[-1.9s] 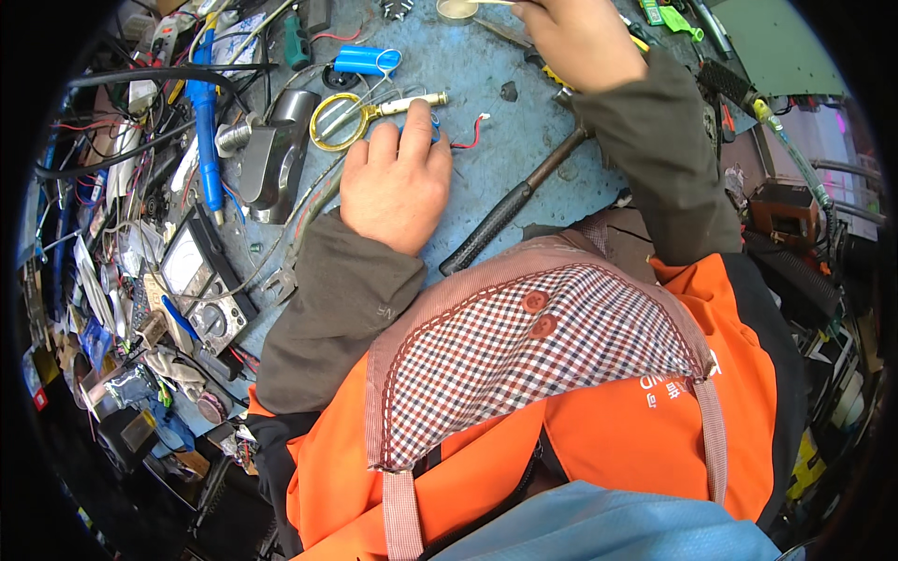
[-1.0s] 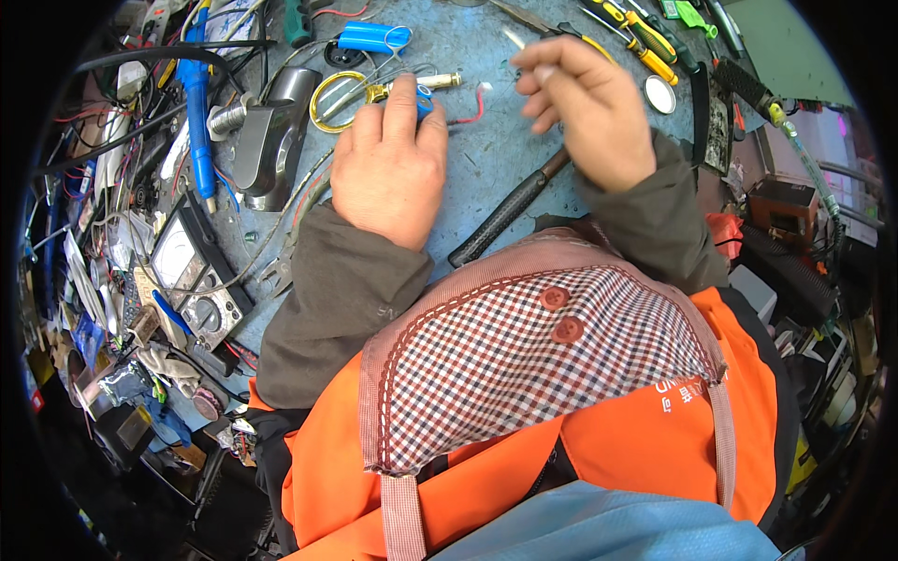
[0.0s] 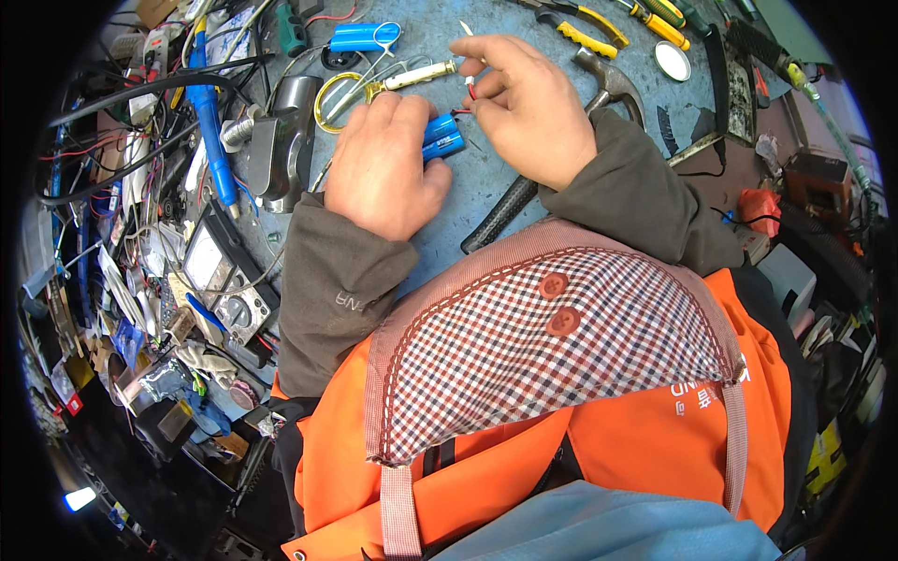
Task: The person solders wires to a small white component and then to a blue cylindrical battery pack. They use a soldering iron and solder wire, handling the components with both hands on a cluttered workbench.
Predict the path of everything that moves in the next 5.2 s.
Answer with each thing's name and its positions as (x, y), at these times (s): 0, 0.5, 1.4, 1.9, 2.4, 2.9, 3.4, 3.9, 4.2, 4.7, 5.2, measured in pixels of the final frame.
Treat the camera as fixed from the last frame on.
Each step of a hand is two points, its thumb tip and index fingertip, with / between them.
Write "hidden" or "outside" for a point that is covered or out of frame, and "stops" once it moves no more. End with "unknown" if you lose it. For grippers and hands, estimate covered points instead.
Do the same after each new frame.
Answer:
blue two-cell battery pack with wired white connector: (441, 137) (427, 138) (417, 143) (423, 144) (422, 139) (398, 128) (411, 139) (412, 144) (414, 142) stops
thin pale flux applicator stick: (469, 31) outside (410, 8) outside outside outside outside outside outside (420, 87) (421, 86)
left hand: (424, 157)/(428, 109) (436, 154)/(437, 116) (415, 128)/(431, 113) (418, 129)/(437, 114) (415, 119)/(434, 110) (386, 111)/(408, 107) (404, 122)/(418, 118) (409, 126)/(421, 118) (407, 122)/(425, 115) (412, 123)/(427, 108) (412, 122)/(427, 107)
right hand: (483, 96)/(455, 52) (458, 77)/(427, 18) (438, 87)/(403, 41) (444, 85)/(410, 29) (432, 76)/(416, 27) (488, 16)/outside outside outside outside (449, 79)/(439, 72) (449, 80)/(439, 72)

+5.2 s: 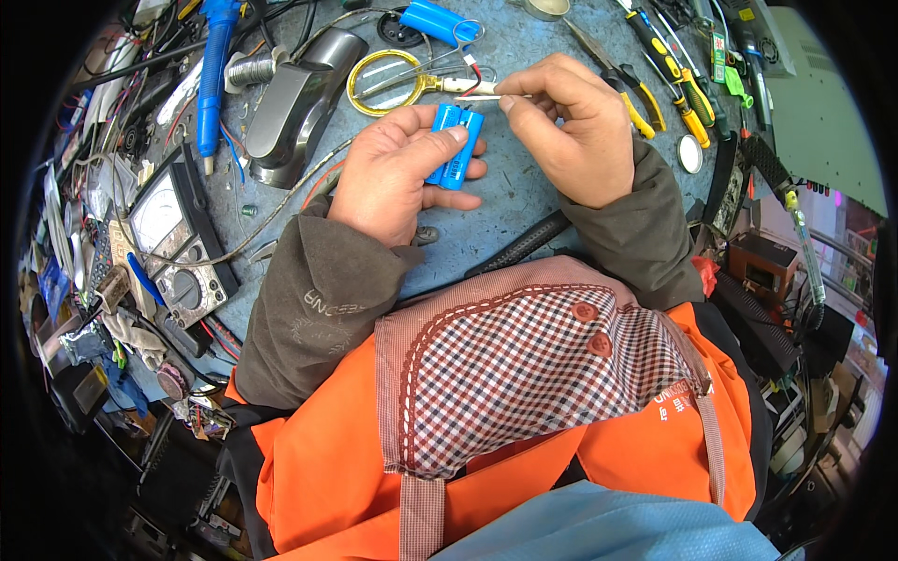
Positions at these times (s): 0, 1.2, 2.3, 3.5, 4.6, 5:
thin pale flux applicator stick: (483, 97) (482, 96) (487, 96) (487, 95) (589, 17) (589, 17)
right hand: (513, 103)/(507, 91) (510, 98)/(503, 90) (515, 100)/(507, 91) (515, 97)/(510, 88) (528, 78)/(516, 69) (486, 97)/(476, 89)

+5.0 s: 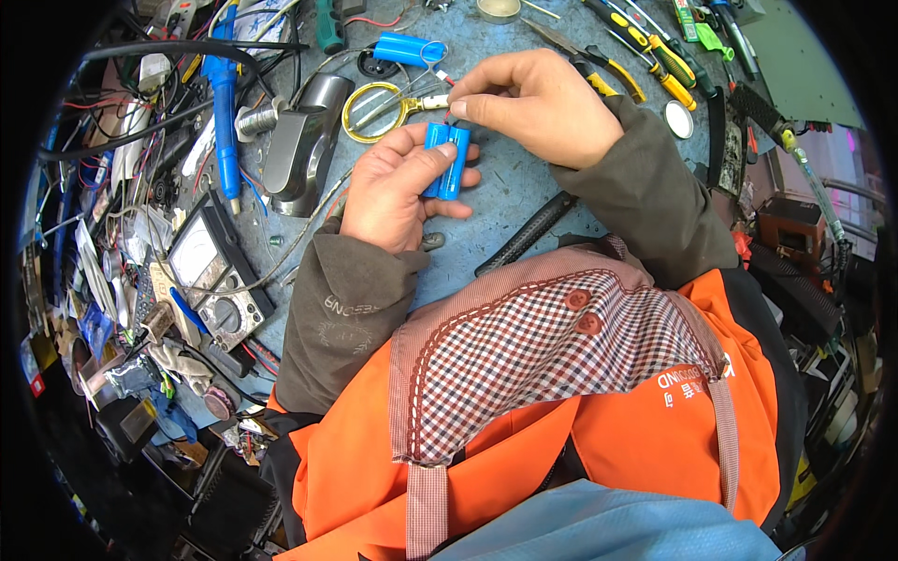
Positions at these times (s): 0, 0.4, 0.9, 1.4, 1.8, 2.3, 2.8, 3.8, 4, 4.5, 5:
blue two-cell battery pack with wired white connector: (445, 161) (450, 164) (445, 163) (444, 164) (429, 165) (469, 163) (459, 163) (459, 164) (459, 164) (461, 167) (493, 163)
soldering iron with clear handle and yellow collar: (807, 171) (807, 171) (807, 171) (807, 171) (807, 171) (823, 259) (779, 224) (776, 223) (775, 222) (783, 223) (683, 127)
left hand: (446, 143)/(458, 133) (455, 151)/(463, 135) (446, 146)/(461, 134) (447, 147)/(458, 137) (422, 146)/(436, 140) (469, 142)/(478, 141) (455, 143)/(465, 142) unknown
right hand: (458, 108)/(452, 103) (453, 114)/(447, 110) (455, 114)/(446, 105) (480, 98)/(466, 86) (742, 159)/(739, 142) (825, 255)/(828, 234) (774, 207)/(774, 200) (771, 209)/(771, 201) (770, 209)/(771, 201) (770, 202)/(787, 202) (686, 135)/(680, 105)

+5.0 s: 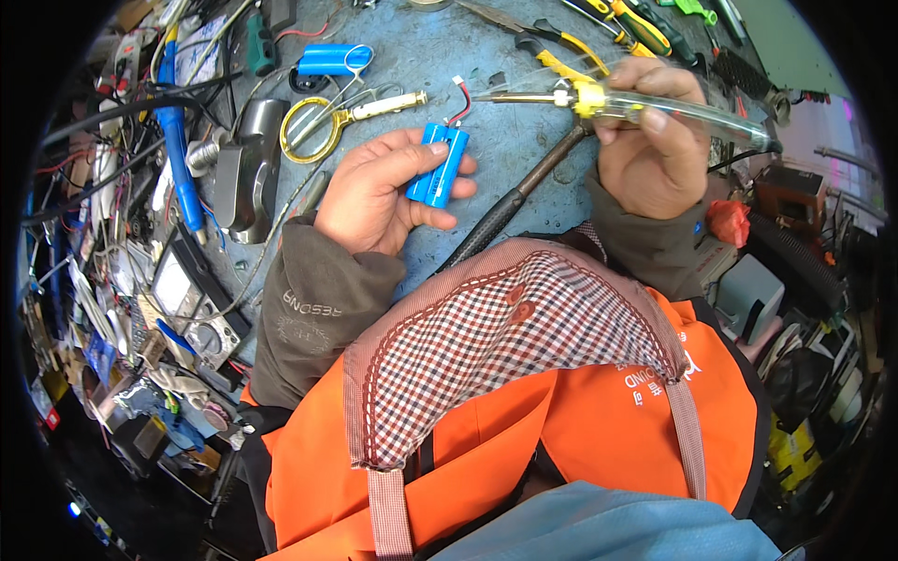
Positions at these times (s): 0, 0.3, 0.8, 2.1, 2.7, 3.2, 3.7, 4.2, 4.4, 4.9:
blue two-cell battery pack with wired white connector: (438, 165) (440, 166) (439, 166) (433, 163) (430, 162) (428, 163) (431, 157) (424, 114) (416, 123) (407, 121)
soldering iron with clear handle and yellow collar: (652, 109) (619, 101) (606, 99) (609, 100) (612, 98) (613, 99) (660, 116) (746, 167) (798, 190) (829, 168)
left hand: (432, 143)/(457, 146) (437, 144)/(461, 148) (436, 143)/(459, 147) (426, 140)/(453, 143) (415, 141)/(445, 135) (415, 140)/(446, 134) (429, 145)/(440, 128) (435, 127)/(428, 89) (424, 133)/(420, 99) (418, 136)/(407, 102)
right hand: (658, 118)/(649, 81) (614, 109)/(605, 76) (603, 108)/(592, 74) (610, 108)/(602, 75) (609, 103)/(601, 73) (608, 104)/(600, 74) (654, 114)/(650, 81) (740, 160)/(742, 130) (794, 175)/(796, 155) (824, 137)/(821, 134)

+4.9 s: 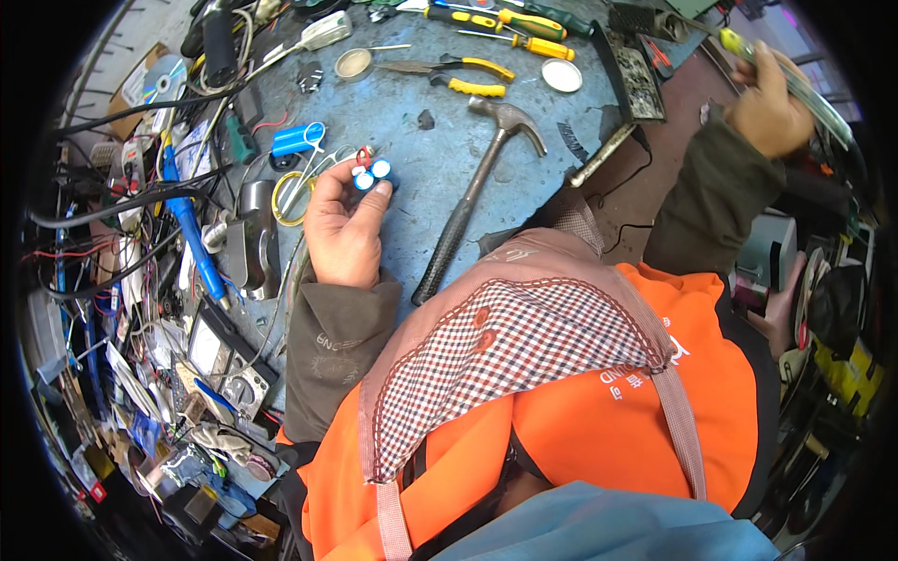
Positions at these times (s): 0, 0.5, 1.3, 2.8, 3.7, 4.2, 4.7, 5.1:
blue two-cell battery pack with wired white connector: (372, 177) (379, 178) (289, 205) (366, 184) (361, 189) stops
soldering iron with clear handle and yellow collar: (780, 74) (722, 54) (710, 44) stops
left hand: (385, 187)/(368, 159) (394, 184)/(375, 159) (288, 213)/(270, 197) (380, 189)/(365, 165) (366, 185)/(365, 171) stops
right hand: (764, 46)/(761, 45) (696, 31)/(697, 28) (412, 24)/(416, 20) (389, 178)/(374, 173) (385, 175)/(372, 169) (369, 171)/(363, 167) (370, 170)/(362, 168) (371, 170)/(353, 170)

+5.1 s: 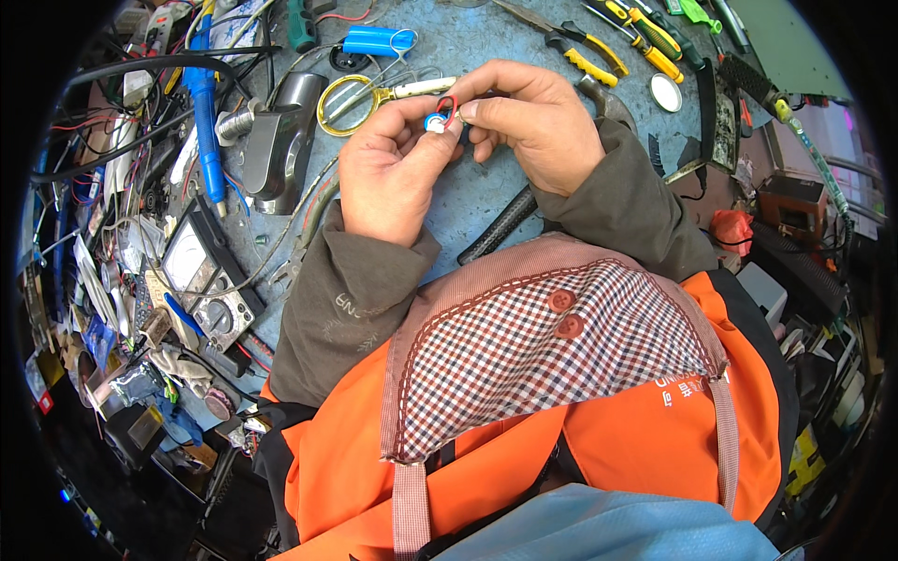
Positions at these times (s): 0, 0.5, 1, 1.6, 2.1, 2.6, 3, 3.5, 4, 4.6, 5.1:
left hand: (452, 125)/(449, 102) (452, 124)/(447, 101) (438, 106)/(447, 96) (431, 104)/(442, 100) (435, 106)/(441, 103) (439, 113)/(445, 107) (424, 122)/(445, 104) (452, 149)/(446, 116) (449, 170)/(378, 80) (448, 174)/(348, 72) (451, 159)/(370, 61)
right hand: (468, 107)/(446, 100) (469, 107)/(449, 111) (467, 106)/(447, 107) (461, 108)/(445, 99) (459, 111)/(446, 103) (463, 113)/(454, 109) (464, 115)/(455, 112) (462, 130)/(454, 125) (485, 156)/(482, 135) (488, 157)/(492, 129) (478, 146)/(484, 117)

